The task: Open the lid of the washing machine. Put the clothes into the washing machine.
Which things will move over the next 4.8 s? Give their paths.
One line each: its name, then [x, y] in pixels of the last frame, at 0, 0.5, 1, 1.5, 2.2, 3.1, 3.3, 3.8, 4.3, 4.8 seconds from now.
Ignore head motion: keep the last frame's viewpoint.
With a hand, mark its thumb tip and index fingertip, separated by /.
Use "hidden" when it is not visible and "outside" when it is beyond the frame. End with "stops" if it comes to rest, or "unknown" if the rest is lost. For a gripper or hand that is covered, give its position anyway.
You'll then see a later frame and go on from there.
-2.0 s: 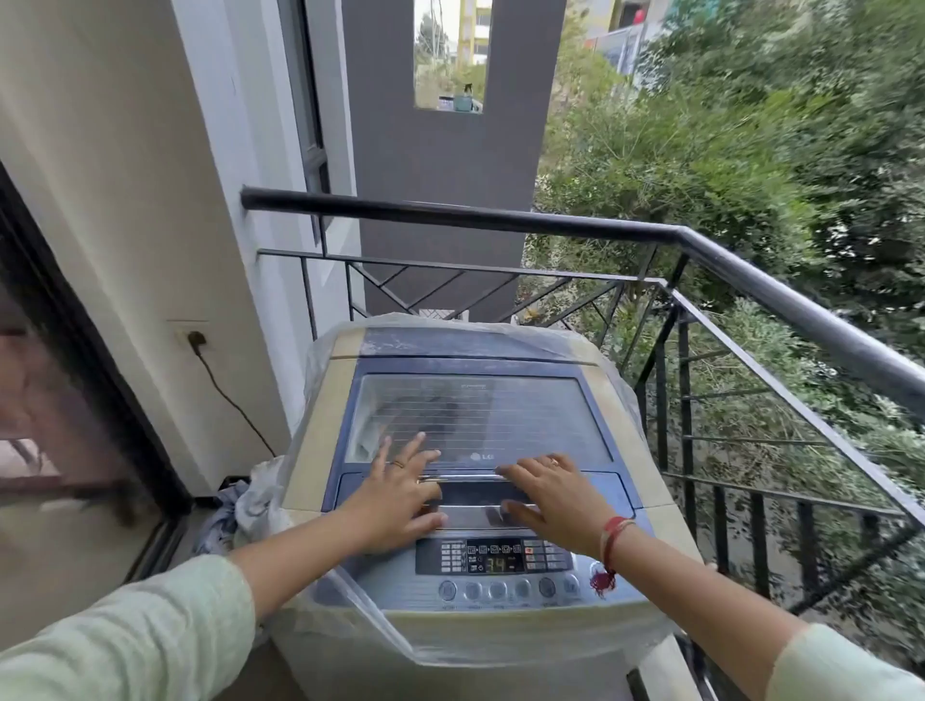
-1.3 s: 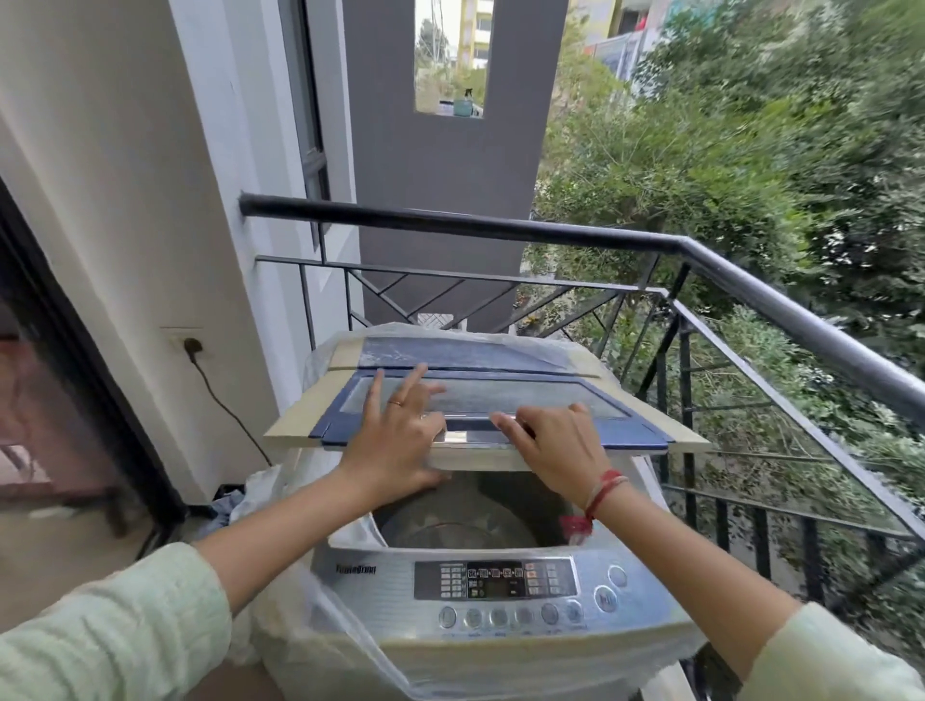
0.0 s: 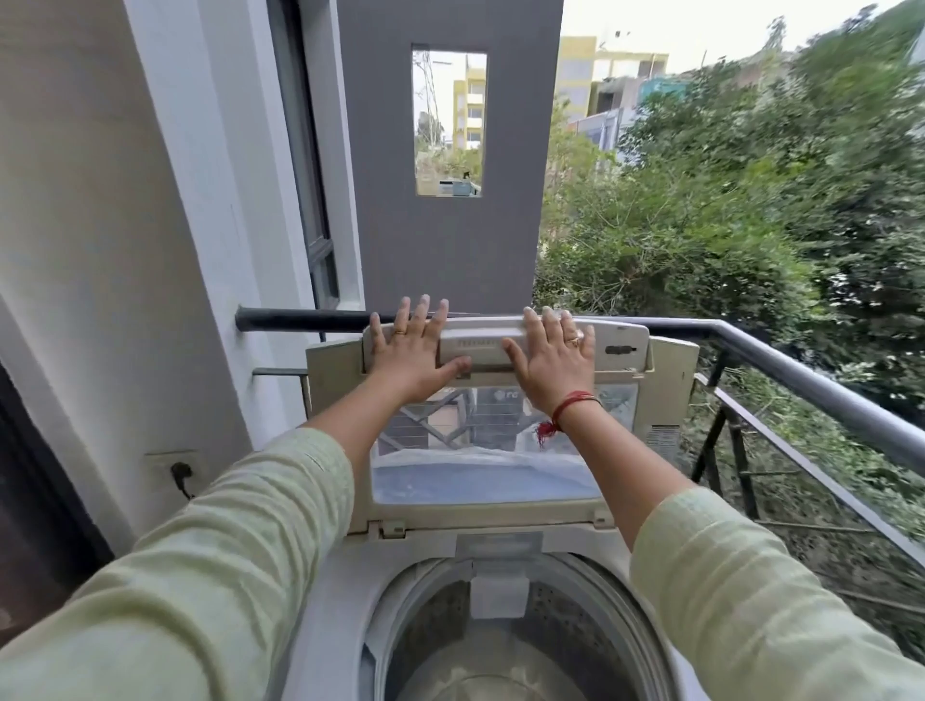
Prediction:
beige ripped trousers: [238, 679] [238, 679] [238, 679] [238, 679] [238, 679] [238, 679] [230, 685] [179, 649] [85, 586] [283, 460]
left hand: [470, 356]/[442, 299] [471, 348]/[441, 298] [446, 386]/[417, 320] [399, 426]/[350, 360] outside outside outside outside/[142, 653] [74, 547]/[121, 510] [138, 422]/[162, 403]
right hand: [510, 339]/[532, 310] [510, 336]/[533, 308] [515, 349]/[545, 314] [482, 369]/[502, 326] outside outside/[260, 670] [268, 695]/[268, 693] [228, 632]/[219, 624] [167, 492]/[167, 497] [508, 331]/[506, 319]

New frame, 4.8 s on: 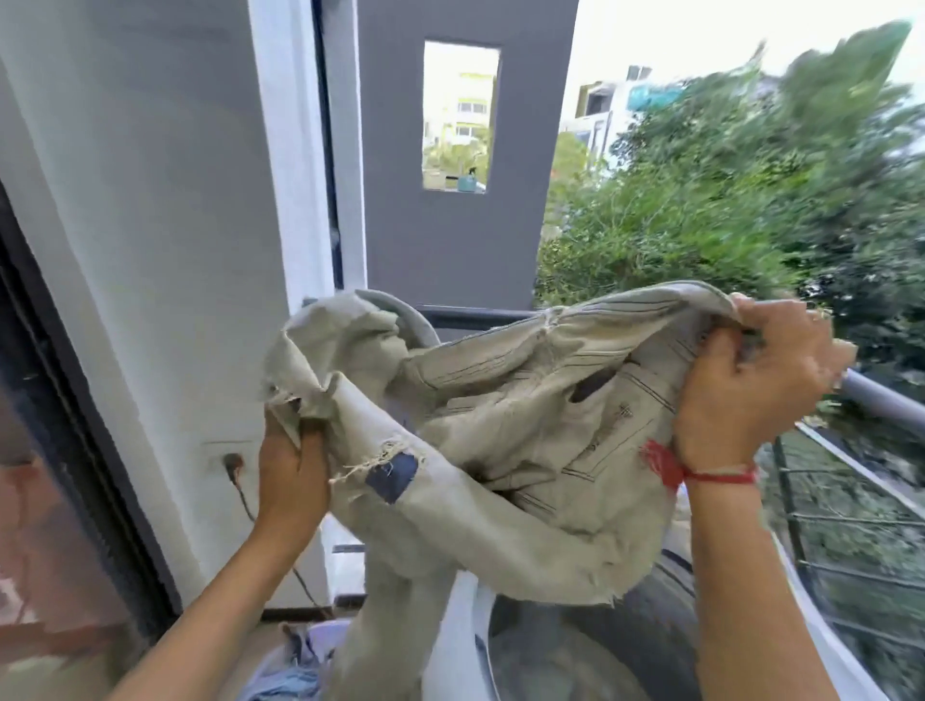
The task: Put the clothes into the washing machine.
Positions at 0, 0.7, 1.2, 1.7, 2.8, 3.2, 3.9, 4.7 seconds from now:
beige ripped trousers: [499, 448] [501, 652] [415, 627] [439, 602] [571, 680] outside outside outside
left hand: [320, 408]/[320, 390] [479, 621]/[446, 551] outside/[334, 606] [380, 664]/[360, 587] [512, 624]/[505, 565] outside/[583, 699] outside outside
right hand: [733, 327]/[737, 316] [627, 560]/[624, 523] [423, 665]/[459, 557] [537, 621]/[517, 577] [636, 688]/[626, 646] outside/[784, 698] [368, 677]/[352, 660] outside/[347, 689]

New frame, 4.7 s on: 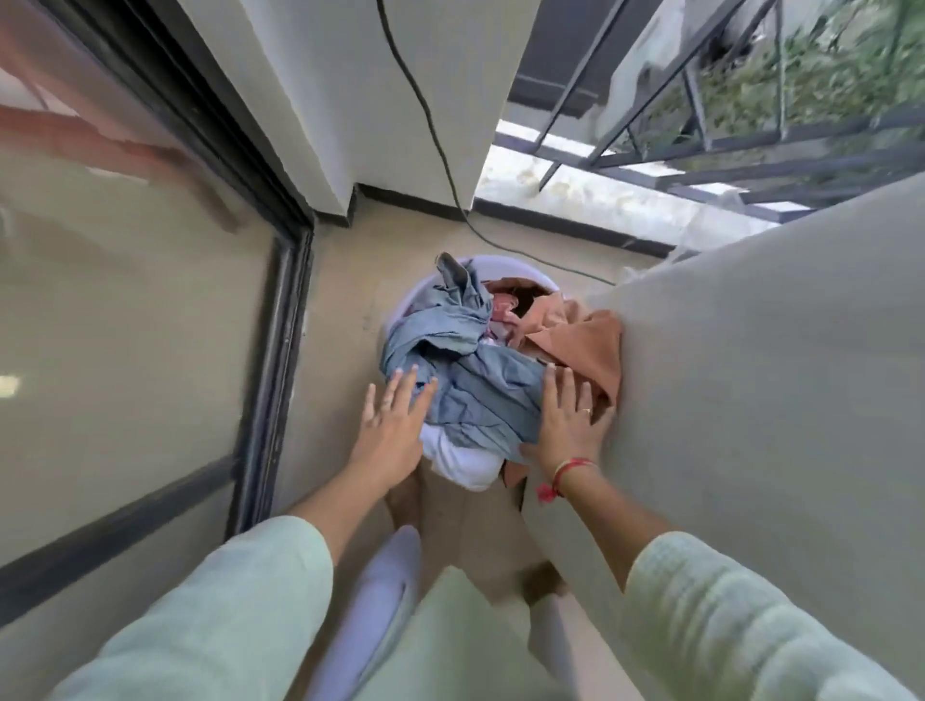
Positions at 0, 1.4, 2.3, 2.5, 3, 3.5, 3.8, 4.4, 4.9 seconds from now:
blue-grey jeans: [462, 369] [480, 428] hidden hidden hidden hidden outside outside outside
left hand: [411, 428]/[428, 373] [537, 441]/[505, 440] unknown
right hand: [520, 446]/[550, 370] [509, 461]/[531, 362] unknown

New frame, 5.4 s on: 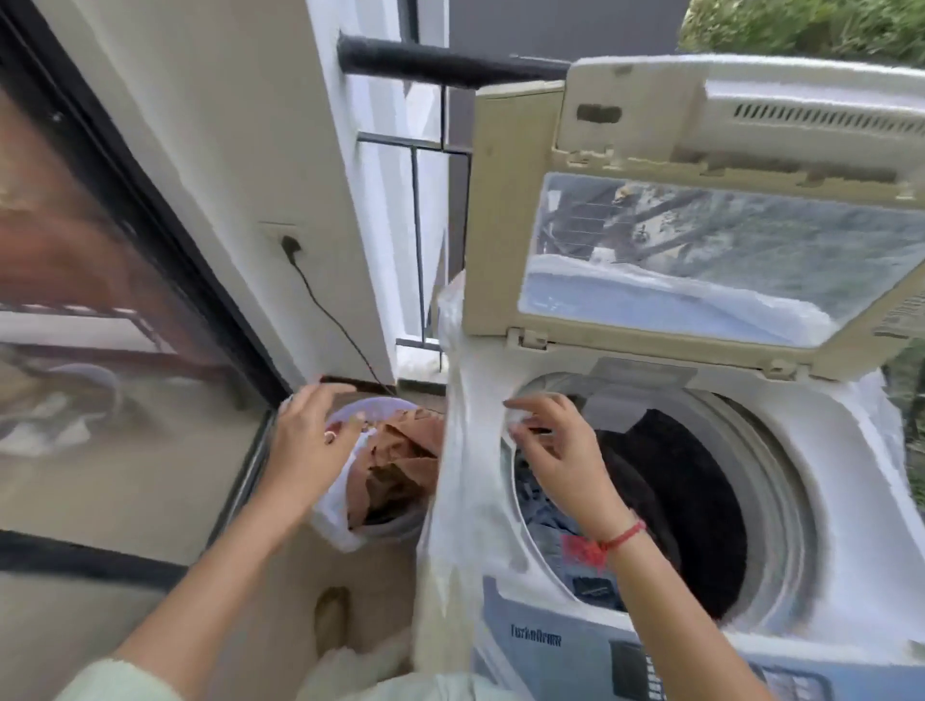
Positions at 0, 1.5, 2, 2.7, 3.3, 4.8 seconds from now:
white garment: [332, 513] [332, 410] [323, 264] [698, 508] [611, 463] [680, 511]
left hand: [348, 418]/[343, 401] [302, 428]/[299, 420] [320, 337]/[290, 293] [586, 430]/[558, 433] [693, 393]/[641, 377] [708, 453]/[656, 433]
right hand: [495, 424]/[485, 407] [346, 402]/[347, 405] [340, 211]/[344, 226] outside [656, 535]/[659, 440] [758, 497]/[765, 429]

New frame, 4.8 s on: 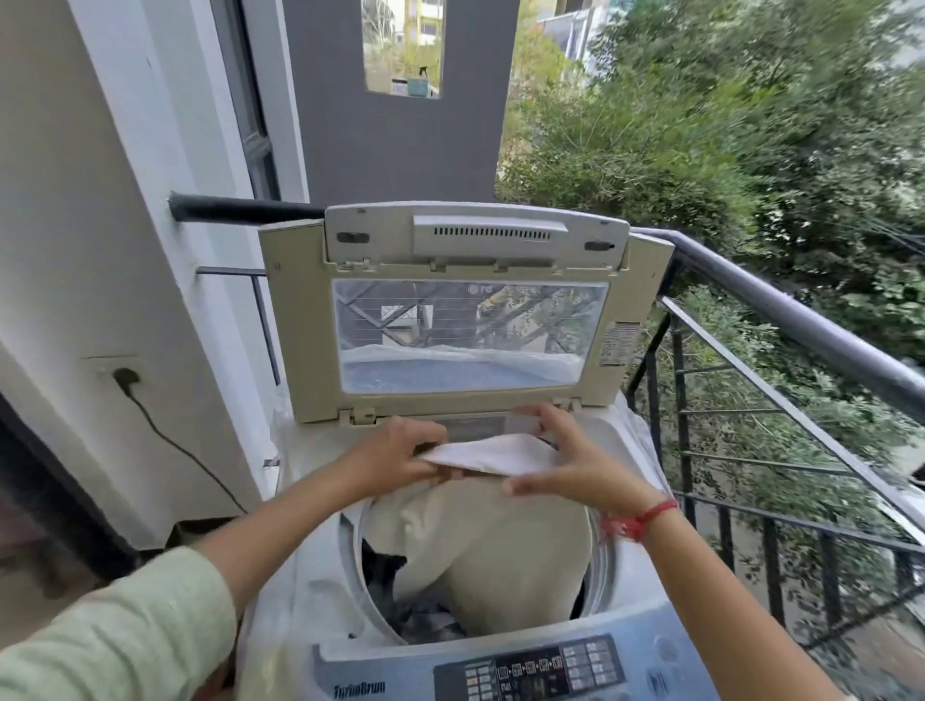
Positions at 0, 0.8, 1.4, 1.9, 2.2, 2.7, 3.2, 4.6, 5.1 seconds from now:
white garment: [484, 528] [456, 496] [456, 540] [443, 580] stops
red patterned curtain: [189, 606] [189, 606] [189, 606] [189, 606] [189, 606] [189, 606] [189, 600] [178, 320] [472, 493]
left hand: [459, 458]/[432, 456] [388, 427]/[375, 430] [390, 521]/[401, 535] [376, 498]/[379, 494] [142, 532]/[149, 533] [77, 625]/[82, 623] [141, 679]/[155, 638] [162, 332]/[81, 261] [441, 445]/[461, 351]
right hand: [507, 485]/[507, 434] [564, 458]/[545, 453] [552, 566]/[531, 570] [447, 501]/[434, 496] [261, 504]/[245, 502] [180, 541]/[187, 546] [201, 652]/[201, 603] [329, 254]/[330, 232] [605, 505]/[612, 490]

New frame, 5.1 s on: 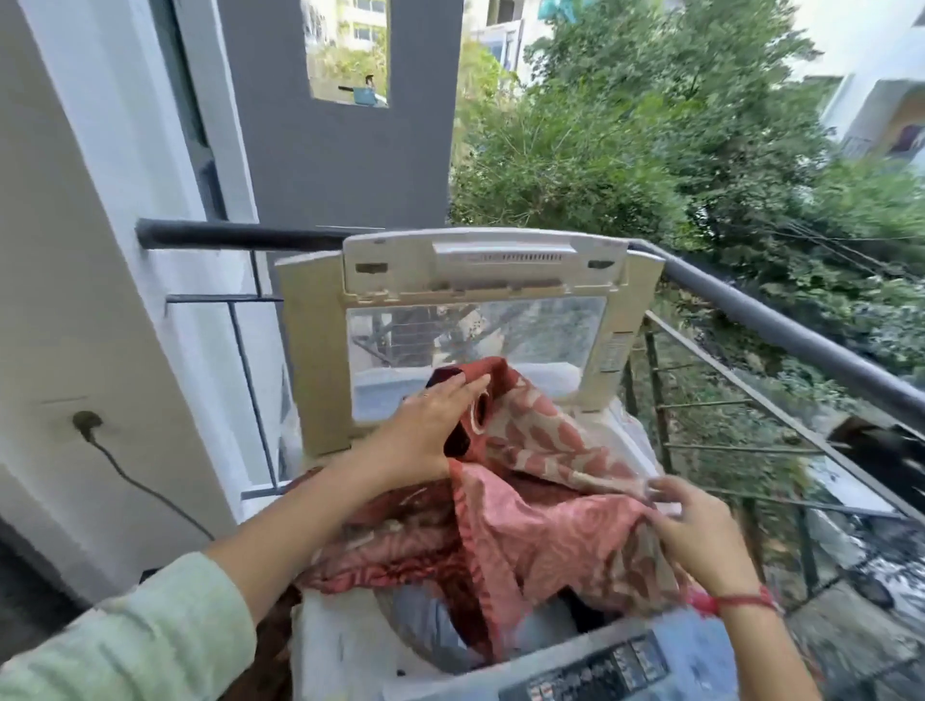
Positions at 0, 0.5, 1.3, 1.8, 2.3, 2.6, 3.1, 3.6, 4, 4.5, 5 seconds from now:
red patterned curtain: [513, 513] [414, 578] [457, 443] [333, 556] [294, 551] [395, 481] [437, 532] [349, 553] [424, 480] [512, 586] [504, 589]
left hand: [479, 469]/[489, 374] [321, 516]/[355, 446] [348, 450]/[356, 428] [221, 559]/[212, 503] [248, 630]/[222, 551] [238, 533]/[254, 497] [369, 542]/[368, 483] [266, 611]/[276, 541] [384, 488]/[394, 461] [445, 619]/[443, 600] [430, 519]/[420, 487]
right hand: [637, 509]/[638, 494] [428, 540]/[442, 460] [573, 404]/[553, 388] [414, 502]/[415, 478] [278, 541]/[271, 527] [463, 422]/[435, 403] [551, 551]/[528, 524] [339, 585]/[339, 506] [518, 471]/[497, 447] [575, 552]/[551, 539] [515, 517]/[502, 496]

